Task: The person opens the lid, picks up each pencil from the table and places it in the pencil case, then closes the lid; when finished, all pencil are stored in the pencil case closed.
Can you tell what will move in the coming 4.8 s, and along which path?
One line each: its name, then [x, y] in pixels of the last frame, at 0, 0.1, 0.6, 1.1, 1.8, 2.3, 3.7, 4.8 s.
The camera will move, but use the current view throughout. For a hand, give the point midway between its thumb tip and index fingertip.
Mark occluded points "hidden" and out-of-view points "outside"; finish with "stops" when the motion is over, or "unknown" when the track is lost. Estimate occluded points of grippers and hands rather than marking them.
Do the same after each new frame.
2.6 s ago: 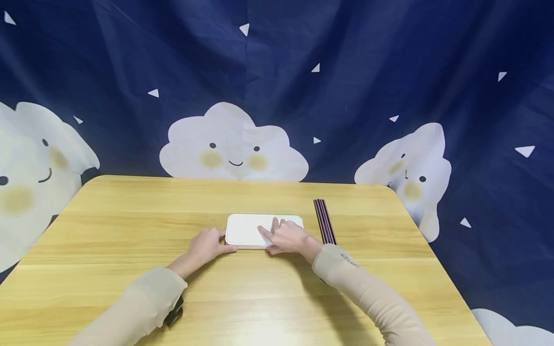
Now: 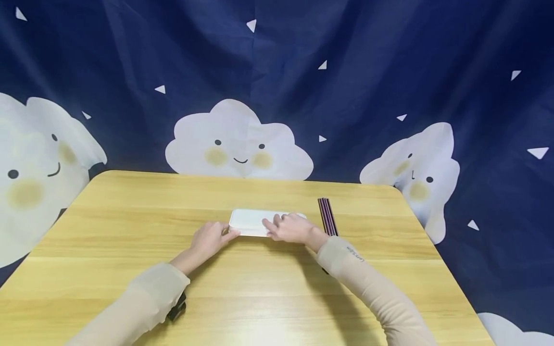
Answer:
right hand: [263, 227] [263, 226] [264, 229] [265, 231] [264, 232] [265, 228] [298, 204] [298, 202]

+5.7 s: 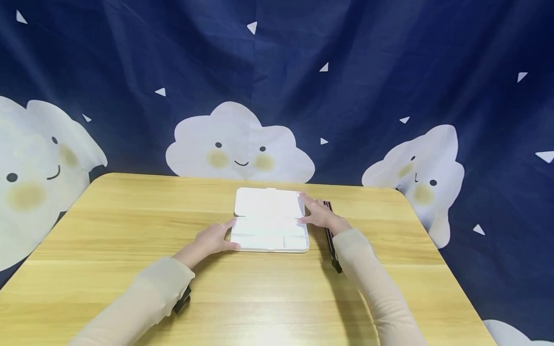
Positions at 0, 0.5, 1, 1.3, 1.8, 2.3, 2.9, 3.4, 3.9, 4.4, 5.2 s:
dark striped pencil: [343, 243] [343, 243] [343, 243] [343, 243] [343, 243] [343, 243] [340, 235] [343, 234] [345, 230] [349, 220] [316, 217]
right hand: [298, 207] [300, 204] [310, 208] [319, 211] [334, 216] [337, 224] [338, 224] [338, 226] [340, 226] [343, 216] [315, 213]

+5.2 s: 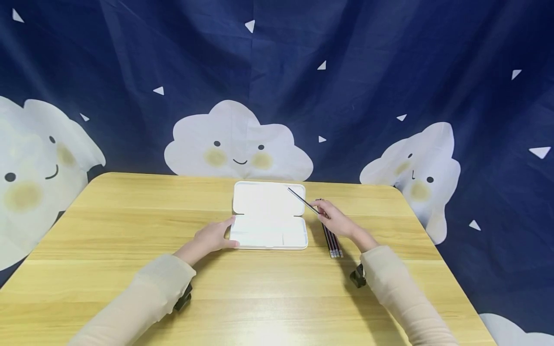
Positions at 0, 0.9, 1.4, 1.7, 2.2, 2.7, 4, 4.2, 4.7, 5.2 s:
dark striped pencil: [315, 210] [277, 222] [268, 226] [268, 227] hidden hidden hidden hidden hidden hidden
red striped pencil: [334, 238] [334, 238] [334, 238] [334, 238] [334, 238] [334, 238] [334, 238] [334, 238] [332, 227] [335, 225]
right hand: [313, 211] [279, 225] [269, 227] [268, 228] [268, 229] [272, 226] [317, 223] [325, 224] [332, 228] [337, 224]

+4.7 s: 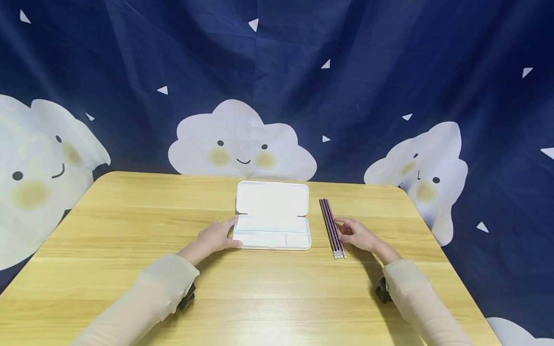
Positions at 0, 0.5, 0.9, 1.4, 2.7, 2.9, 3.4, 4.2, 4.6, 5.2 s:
red striped pencil: [336, 228] [340, 226] [342, 227] [349, 222] [305, 213] [297, 216] [280, 223] [268, 227] [269, 231] [270, 233]
right hand: [336, 229] [341, 225] [344, 226] [349, 224] [308, 218] [301, 220] [286, 226] [275, 228] [277, 229] [285, 224]

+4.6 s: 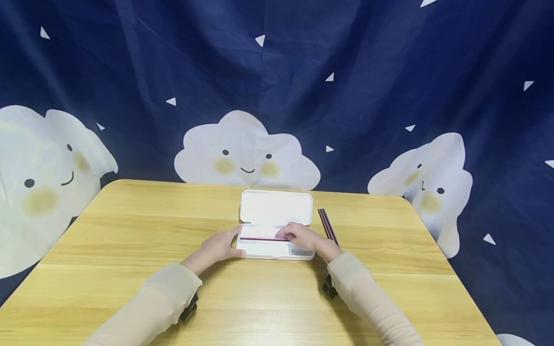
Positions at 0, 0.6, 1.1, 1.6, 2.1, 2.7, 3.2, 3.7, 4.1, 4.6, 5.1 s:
dark striped pencil: [333, 235] [333, 235] [333, 235] [333, 235] [336, 240] [340, 238] [340, 233] [335, 222] [323, 220] [303, 220] [289, 223]
right hand: [281, 238] [289, 232] [310, 229] [330, 231] [335, 236] [337, 238] [338, 234] [333, 223] [323, 221] [303, 222] [290, 227]

